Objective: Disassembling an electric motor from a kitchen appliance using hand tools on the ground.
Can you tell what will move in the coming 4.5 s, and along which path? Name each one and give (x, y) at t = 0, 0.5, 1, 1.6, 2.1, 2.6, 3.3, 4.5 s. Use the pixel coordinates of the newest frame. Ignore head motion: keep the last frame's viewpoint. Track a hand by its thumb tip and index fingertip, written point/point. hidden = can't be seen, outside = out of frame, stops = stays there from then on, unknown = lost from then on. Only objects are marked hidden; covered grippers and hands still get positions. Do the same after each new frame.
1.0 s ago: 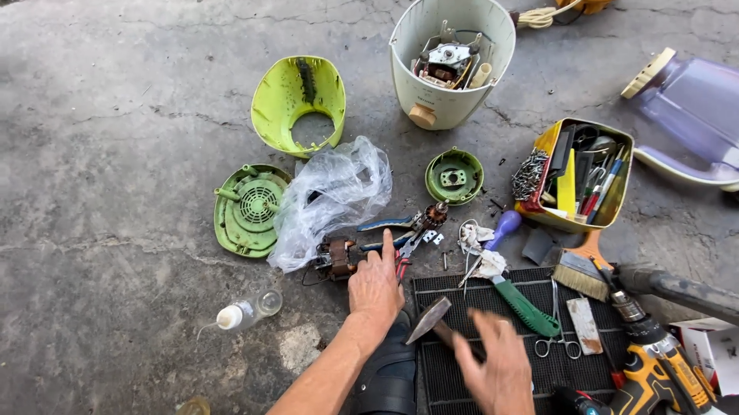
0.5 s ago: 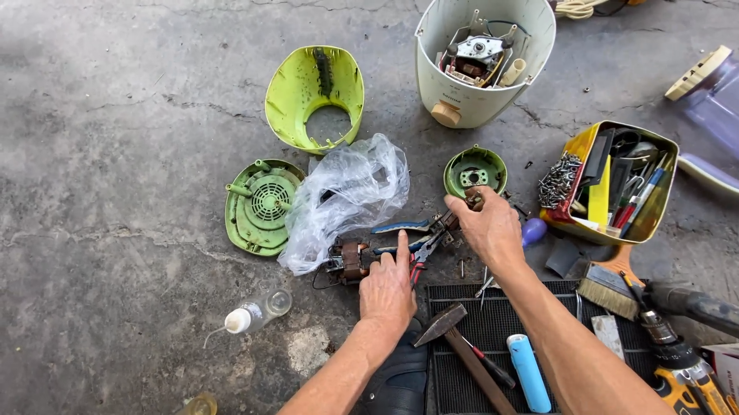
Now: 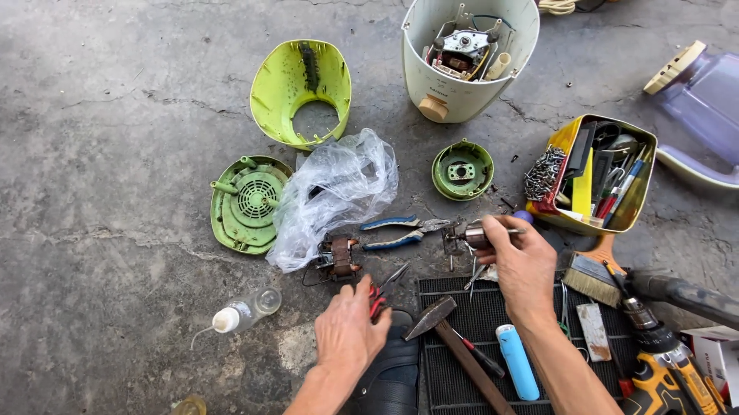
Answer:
motor rotor with copper windings: (478, 236) (478, 298) (477, 298) (536, 283) (517, 287) (501, 291) (678, 376) outside
small metal bearing bracket: (451, 239) (445, 295) (445, 301) (400, 291) (398, 293) (414, 285) (448, 245) (448, 245)
red-handled needle-nose pliers: (380, 293) (354, 299) stops
left hand: (389, 311)/(364, 274) (443, 319)/(445, 278) (453, 329)/(445, 290) (414, 309)/(405, 279) (403, 303)/(402, 270) (419, 281)/(420, 268) outside/(587, 357) outside
right hand: (485, 219)/(483, 218) (500, 281)/(479, 275) (488, 296)/(483, 281) (538, 289)/(534, 269) (535, 286)/(524, 270) (520, 291)/(512, 275) outside/(731, 369) outside

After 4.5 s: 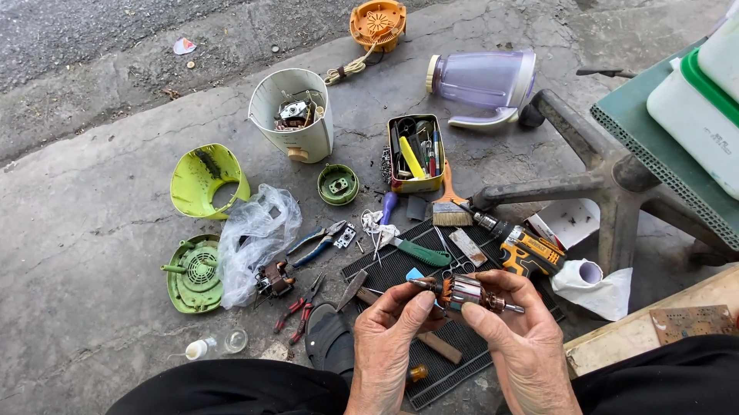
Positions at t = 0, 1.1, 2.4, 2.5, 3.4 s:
left hand: (427, 297)/(432, 284) (422, 296)/(424, 285) (383, 288)/(383, 291) (384, 289)/(382, 292) (398, 293)/(398, 275)
right hand: (472, 309)/(482, 279) (480, 300)/(478, 280) stops

